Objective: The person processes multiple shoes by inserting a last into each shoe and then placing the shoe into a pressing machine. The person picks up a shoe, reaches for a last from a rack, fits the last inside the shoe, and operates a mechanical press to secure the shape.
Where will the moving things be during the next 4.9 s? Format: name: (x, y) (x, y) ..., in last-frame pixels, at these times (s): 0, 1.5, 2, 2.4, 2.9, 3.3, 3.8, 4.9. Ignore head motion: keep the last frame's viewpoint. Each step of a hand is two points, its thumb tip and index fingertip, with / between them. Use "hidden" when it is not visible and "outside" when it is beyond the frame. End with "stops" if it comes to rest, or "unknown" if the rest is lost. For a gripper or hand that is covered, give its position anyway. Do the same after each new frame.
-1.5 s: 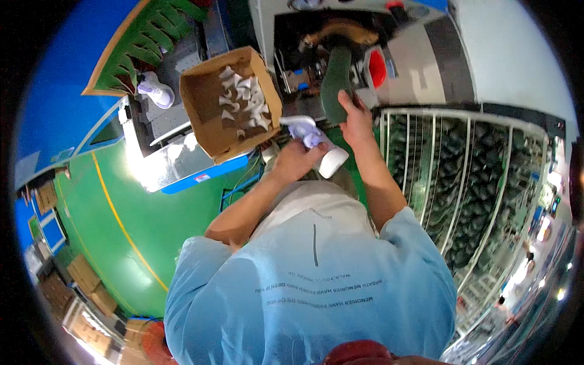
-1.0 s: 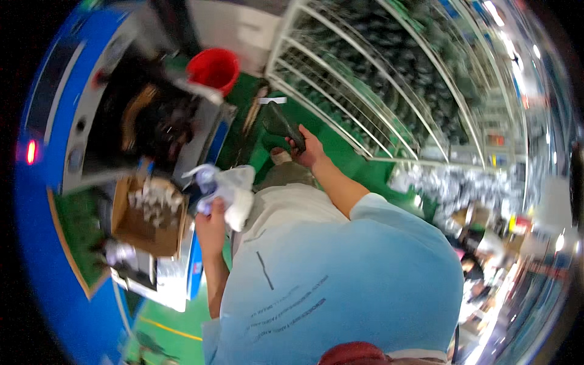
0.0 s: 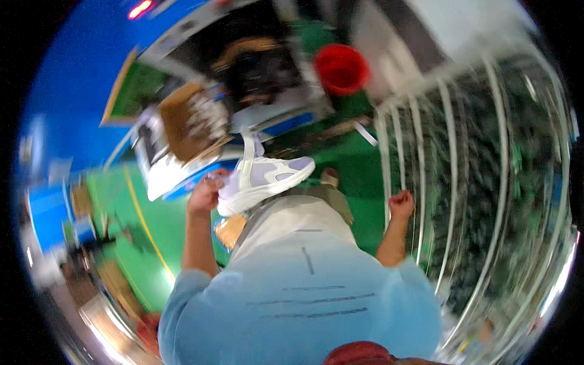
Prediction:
white and lavender sneaker: (263, 181) (176, 174) stops
white and lavender sneaker: hidden (159, 131) (230, 116) (280, 109) (272, 132) (281, 94) (269, 79) (265, 144)
dark green shoe last: hidden hidden (195, 123) hidden hidden hidden hidden (270, 89)
small white shoe insert: hidden hidden hidden hidden hidden (248, 111) (260, 100) hidden
left hand: (219, 181)/(225, 175) (150, 141)/(152, 136) (217, 147)/(208, 126) (245, 145)/(252, 148) (245, 127)/(249, 123) (245, 116)/(250, 109) (259, 105)/(264, 105) (258, 137)/(270, 148)
right hand: (408, 191)/(405, 194) (172, 63)/(172, 37) (200, 106)/(200, 83) (267, 102)/(265, 97) (271, 129)/(274, 103) (270, 87)/(283, 64) (262, 80)/(261, 49) (276, 98)/(285, 93)

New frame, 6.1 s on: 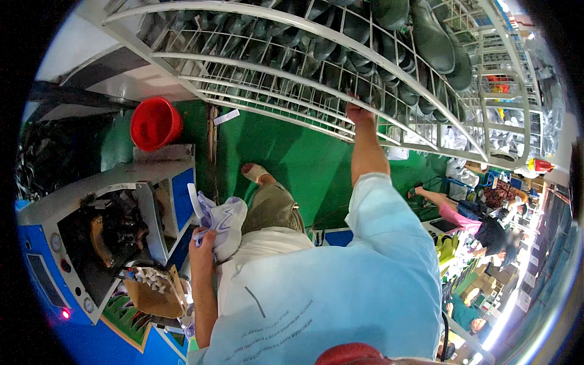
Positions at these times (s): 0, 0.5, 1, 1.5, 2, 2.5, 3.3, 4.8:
white and lavender sneaker: (197, 314) (197, 314) (197, 314) (199, 321) (287, 331) (402, 326) hidden hidden
white and lavender sneaker: (224, 225) (225, 217) (180, 309) (189, 314) (281, 325) (393, 325) hidden hidden
white and lavender sneaker: (145, 307) (145, 307) (145, 307) (145, 307) (145, 307) (145, 307) (145, 307) (157, 237)
left hand: (211, 231)/(210, 231) (209, 235)/(212, 234) (184, 324)/(182, 315) (201, 306)/(205, 308) (293, 321)/(298, 319) (358, 326)/(359, 320) (160, 300)/(160, 303) (151, 296)/(157, 293)
right hand: (368, 99)/(359, 96) (356, 92)/(345, 90) (304, 89)/(294, 94) (154, 174)/(155, 170) (143, 234)/(147, 228) (158, 238)/(158, 239) (91, 311)/(79, 309) (142, 282)/(120, 266)

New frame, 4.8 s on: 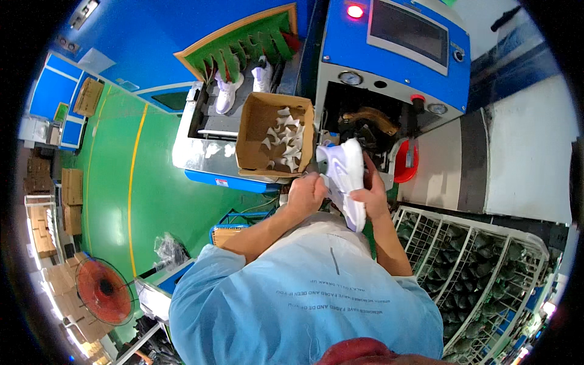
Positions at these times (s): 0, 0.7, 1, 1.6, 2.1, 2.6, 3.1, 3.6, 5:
white and lavender sneaker: (346, 181) (373, 200) (384, 169) (376, 146) (370, 151) (372, 146) (367, 168) (345, 201) (341, 232)
dark green shoe last: (323, 166) hidden hidden hidden hidden hidden hidden (360, 152) (386, 338)
small white shoe insert: hidden (346, 191) (354, 174) (322, 157) hidden hidden hidden hidden hidden
left hand: (319, 178)/(316, 183) (347, 197)/(344, 186) (356, 178)/(357, 176) (325, 156)/(325, 162) (326, 167)/(322, 165) (370, 149)/(362, 136) (376, 137)/(368, 125) (339, 175)/(347, 194) (360, 256)/(356, 250)
right hand: (355, 191)/(364, 155) (381, 196)/(387, 177) (379, 160)/(400, 144) (365, 152)/(383, 128) (360, 158)/(380, 140) (356, 160)/(375, 143) (350, 155)/(377, 148) (341, 215)/(364, 196) (375, 341)/(380, 337)

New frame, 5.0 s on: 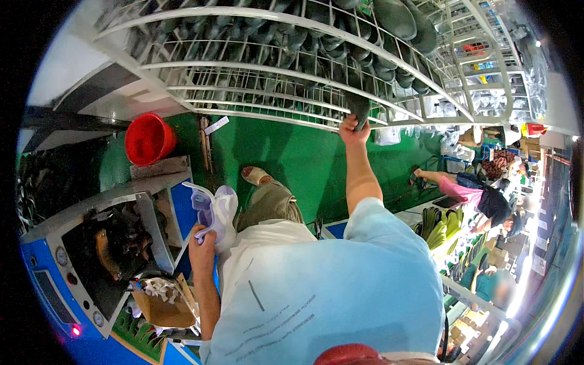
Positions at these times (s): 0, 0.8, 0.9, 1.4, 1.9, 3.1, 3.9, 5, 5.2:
white and lavender sneaker: (217, 214) (226, 211) (225, 211) (228, 220) (218, 245) (220, 323) stops
white and lavender sneaker: (161, 330) (161, 330) (161, 330) (161, 330) (161, 330) (160, 327) (153, 317) (120, 264) (123, 263)
dark green shoe last: (357, 104) (313, 81) (312, 78) hidden hidden hidden hidden hidden hidden
left hand: (210, 233)/(209, 233) (218, 222)/(216, 220) (218, 223)/(216, 222) (219, 233)/(218, 233) (200, 295)/(200, 285) (162, 320)/(166, 320) (173, 306)/(173, 299) (142, 260)/(142, 255) (146, 248)/(149, 244)
right hand: (364, 114)/(356, 112) (320, 80)/(323, 83) (319, 79)/(321, 83) (309, 73)/(323, 76) (276, 87)/(278, 90) (109, 324)/(97, 325) (147, 292)/(158, 294) (120, 256)/(99, 236) (129, 254)/(105, 242)

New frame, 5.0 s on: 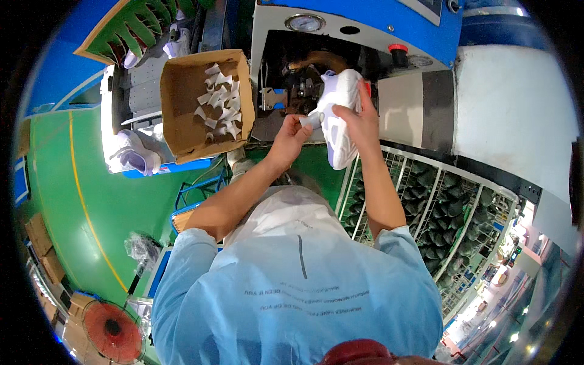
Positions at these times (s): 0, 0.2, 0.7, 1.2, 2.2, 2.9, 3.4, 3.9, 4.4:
white and lavender sneaker: (134, 154) (134, 154) (134, 154) (134, 154) hidden hidden (123, 161) (156, 252) (214, 354)
white and lavender sneaker: (339, 117) (325, 106) (323, 99) (309, 181) (331, 220) (326, 208) (135, 148) (162, 243) (208, 345)
dark green shoe last: hidden hidden hidden (316, 114) (364, 272) hidden hidden hidden hidden
small white shoe insert: (309, 121) (301, 117) (229, 121) hidden hidden hidden hidden hidden hidden
left hand: (309, 126)/(307, 121) (302, 118)/(301, 119) (238, 120)/(238, 124) (301, 149)/(313, 170) (326, 207)/(324, 199) (307, 209)/(301, 206) (151, 165)/(149, 165) (174, 260)/(170, 258) (200, 306)/(201, 306)
right hand: (335, 109)/(358, 81) (314, 102)/(335, 70) (315, 95)/(343, 72) (318, 181)/(330, 152) (356, 281)/(359, 274) (363, 262)/(361, 263) (355, 174)/(350, 175) (318, 135)/(317, 125) (275, 122)/(272, 111)

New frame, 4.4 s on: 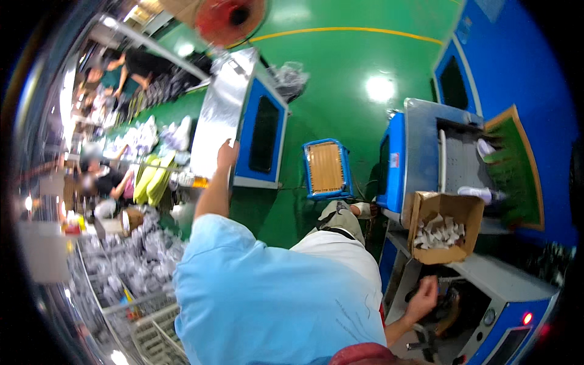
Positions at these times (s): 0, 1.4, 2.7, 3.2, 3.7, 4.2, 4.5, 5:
white and lavender sneaker: (476, 193) (475, 232) (404, 335) (398, 326) (412, 329) (436, 312) (439, 314) (428, 325)
small white shoe insert: hidden hidden hidden hidden (408, 309) (417, 294) (431, 273) hidden
left hand: (235, 146)/(233, 146) (459, 226)/(461, 223) (414, 299)/(400, 300) (409, 298)/(404, 293) (404, 309)/(410, 304) (415, 296)/(413, 297) (432, 275)/(427, 272) (425, 269)/(420, 264)
right hand: (430, 283)/(435, 279) (468, 260)/(486, 280) (394, 336)/(413, 324) (387, 330)/(407, 317) (415, 333)/(423, 332) (434, 302)/(451, 315) (433, 306)/(450, 319) (423, 313)/(435, 333)

